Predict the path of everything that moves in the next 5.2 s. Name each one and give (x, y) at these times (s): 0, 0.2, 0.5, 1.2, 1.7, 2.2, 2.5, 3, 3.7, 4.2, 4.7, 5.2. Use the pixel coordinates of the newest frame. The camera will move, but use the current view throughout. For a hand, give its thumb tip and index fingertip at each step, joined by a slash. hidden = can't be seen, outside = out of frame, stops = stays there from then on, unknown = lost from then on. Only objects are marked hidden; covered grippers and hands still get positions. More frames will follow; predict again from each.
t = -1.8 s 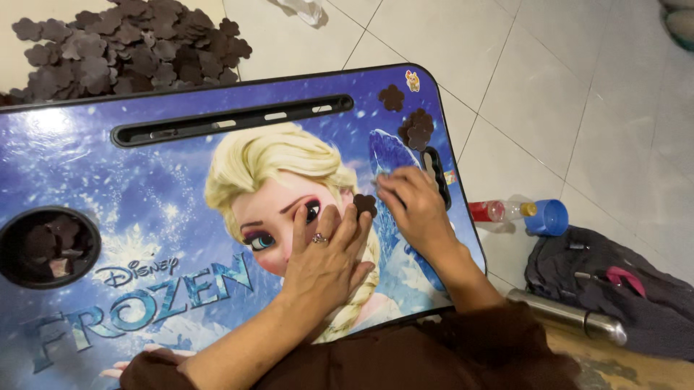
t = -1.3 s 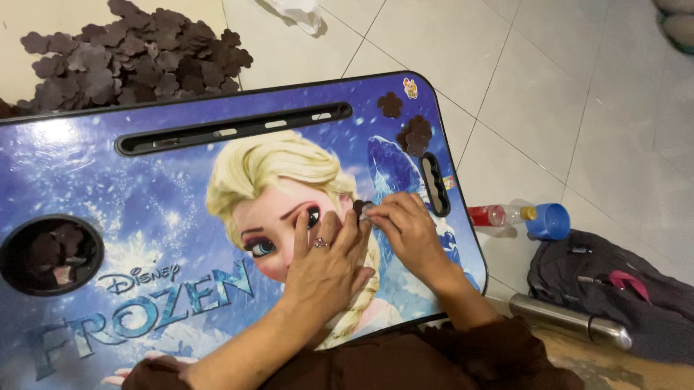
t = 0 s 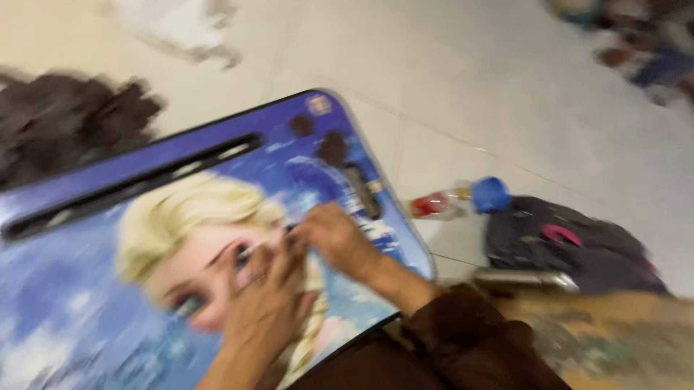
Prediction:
small grey wiping pad: hidden hidden hidden hidden hidden hidden (322, 223) (319, 223) (314, 238) (317, 237) (266, 180) (283, 196)
dark brown flower cutout: (291, 232) (274, 234) (278, 234) (288, 235) (296, 236) (303, 231) (305, 231) (304, 231) (304, 250) (296, 250) (263, 216) (269, 219)
left hand: (313, 296)/(298, 243) (298, 287)/(289, 237) (290, 268)/(282, 223) (287, 275)/(278, 230) (320, 291)/(301, 239) (322, 289)/(303, 237) (325, 288)/(307, 237) (326, 289)/(308, 237) (298, 258)/(293, 247) (295, 251)/(282, 250) (254, 205)/(240, 207) (257, 208)/(242, 212)
right hand: (304, 241)/(301, 235) (290, 242)/(282, 240) (271, 245)/(262, 237) (271, 245)/(263, 236) (300, 231)/(293, 224) (306, 221)/(302, 214) (326, 224)/(325, 217) (321, 218)/(321, 212) (317, 249)/(317, 240) (323, 240)/(325, 232) (270, 185)/(271, 176) (291, 196)/(291, 187)

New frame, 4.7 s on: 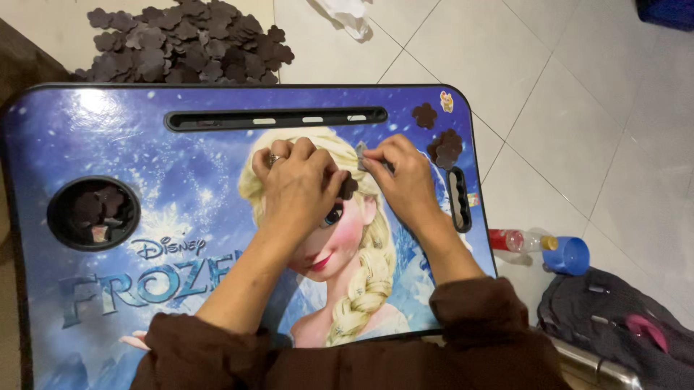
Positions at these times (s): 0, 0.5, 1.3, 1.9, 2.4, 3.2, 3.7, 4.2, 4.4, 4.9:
small grey wiping pad: (361, 156) (370, 177) (382, 165) (356, 186) (355, 184) (357, 191) (355, 194) (358, 192) (347, 193) (344, 196)
left hand: (343, 175)/(331, 172) (344, 178)/(330, 178) (344, 190)/(346, 184) (347, 184)/(339, 180) (345, 182)/(342, 180) (345, 183)/(342, 179) (338, 181)/(339, 182) stops
right hand: (363, 162)/(367, 154) (377, 179)/(380, 171) (388, 170)/(379, 156) (361, 192)/(364, 182) (362, 186)/(366, 178) (365, 197)/(368, 192) (361, 204)/(363, 198) (367, 197)/(364, 193) (354, 200)/(352, 195) (352, 196)/(350, 191)

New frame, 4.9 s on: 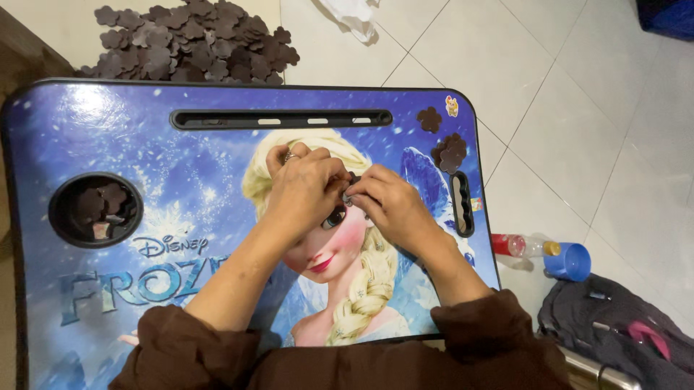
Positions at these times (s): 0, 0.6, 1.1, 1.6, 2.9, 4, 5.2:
small grey wiping pad: (347, 198) (346, 200) (357, 186) (384, 173) (357, 179) (365, 185) (381, 168)
dark brown flower cutout: (352, 183) (351, 184) (351, 190) (364, 185) (366, 195) (367, 196) (367, 190)
left hand: (341, 180)/(340, 183) (340, 182)/(340, 184) (342, 185)/(341, 184) (354, 182)/(353, 181) (355, 206)/(353, 208) (352, 207)/(349, 206) (364, 204)/(358, 197)
right hand: (355, 198)/(353, 193) (353, 211)/(354, 206) (364, 193)/(364, 186) (389, 181)/(384, 164) (365, 185)/(362, 180) (373, 184)/(375, 178) (382, 173)/(388, 173)

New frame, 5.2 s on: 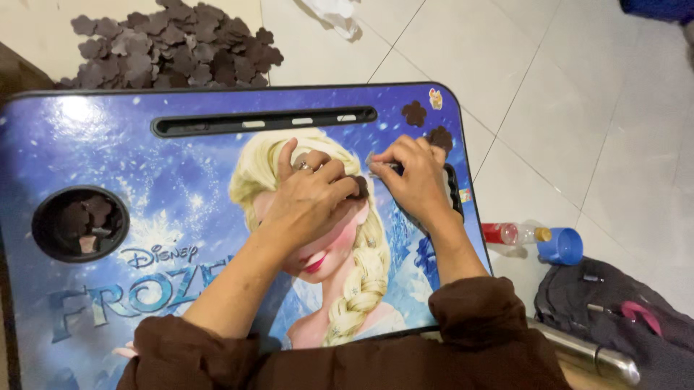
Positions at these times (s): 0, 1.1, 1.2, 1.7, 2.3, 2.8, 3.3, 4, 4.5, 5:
small grey wiping pad: (371, 165) (359, 193) (360, 184) (359, 178) (365, 186) (357, 187) (361, 185) (389, 191) (358, 195) (359, 189)
left hand: (356, 202)/(349, 195) (348, 183)/(345, 185) (348, 183)/(345, 185) (348, 185)/(344, 186) (348, 182)/(343, 184) (349, 183)/(342, 180) (347, 181)/(341, 182) (348, 190)/(348, 185) stops
right hand: (372, 170)/(378, 169) (362, 201)/(369, 197) (362, 189)/(370, 187) (361, 180)/(369, 178) (365, 189)/(375, 188) (361, 178)/(369, 176) (363, 194)/(365, 190) (393, 196)/(395, 190) (363, 204)/(366, 197) (362, 196)/(365, 191)

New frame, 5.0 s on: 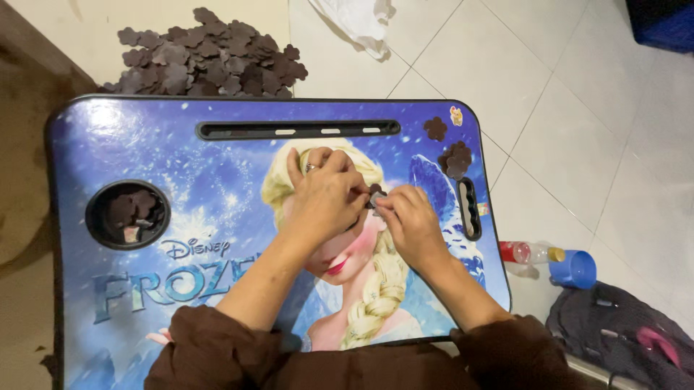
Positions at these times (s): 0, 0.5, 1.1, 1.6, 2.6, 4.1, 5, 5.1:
small grey wiping pad: (376, 199) (377, 202) (375, 200) (366, 207) (370, 236) (396, 227) (447, 187) (424, 215)
dark brown flower cutout: hidden hidden hidden hidden hidden hidden (451, 175) (420, 205)
left hand: (365, 198)/(361, 195) (365, 199)/(360, 197) (362, 199)/(362, 196) (356, 200)/(364, 194) (351, 206)/(364, 192) (356, 197)/(358, 187) (318, 110)/(320, 84) (361, 193)/(375, 171)
right hand: (379, 206)/(382, 202) (380, 210)/(383, 206) (377, 212)/(379, 205) (374, 222)/(373, 210) (378, 247)/(372, 237) (401, 226)/(399, 217) (451, 184)/(457, 178) (429, 211)/(429, 205)

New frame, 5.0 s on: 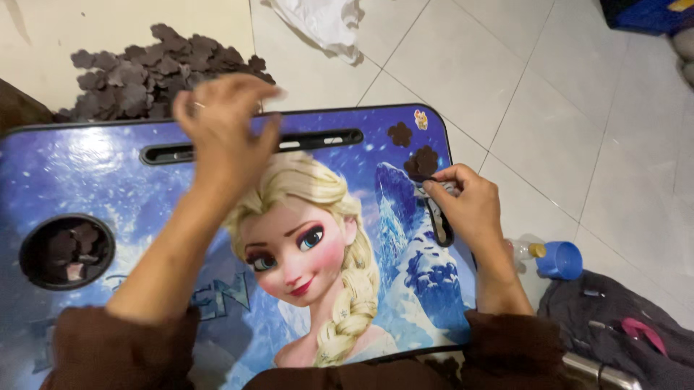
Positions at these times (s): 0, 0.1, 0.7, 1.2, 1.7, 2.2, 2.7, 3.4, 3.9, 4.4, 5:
small grey wiping pad: (423, 190) (401, 219) (385, 200) (366, 221) (379, 205) (392, 200) (358, 245) (349, 252) (356, 265) (366, 266) (406, 242)
dark brown flower cutout: (426, 177) (396, 210) (367, 228) (358, 224) (369, 228) (362, 238) (354, 252) (353, 245) (355, 248) (354, 247) (371, 247)
left hand: (280, 121)/(279, 95) (330, 204)/(342, 182) (359, 293)/(362, 243) (365, 303)/(362, 244) (365, 303)/(363, 241) (357, 278)/(361, 237) (346, 262)/(349, 244) (343, 250)/(351, 241) (348, 248)/(354, 239) (344, 244)/(355, 230) (358, 254)/(352, 256)
right hand: (426, 186)/(432, 180) (405, 216)/(405, 209) (388, 210)/(386, 199) (371, 225)/(371, 216) (380, 206)/(382, 203) (398, 198)/(397, 194) (363, 244)/(363, 233) (355, 266)/(347, 254) (363, 276)/(356, 266) (370, 273)/(368, 265) (409, 247)/(408, 238)

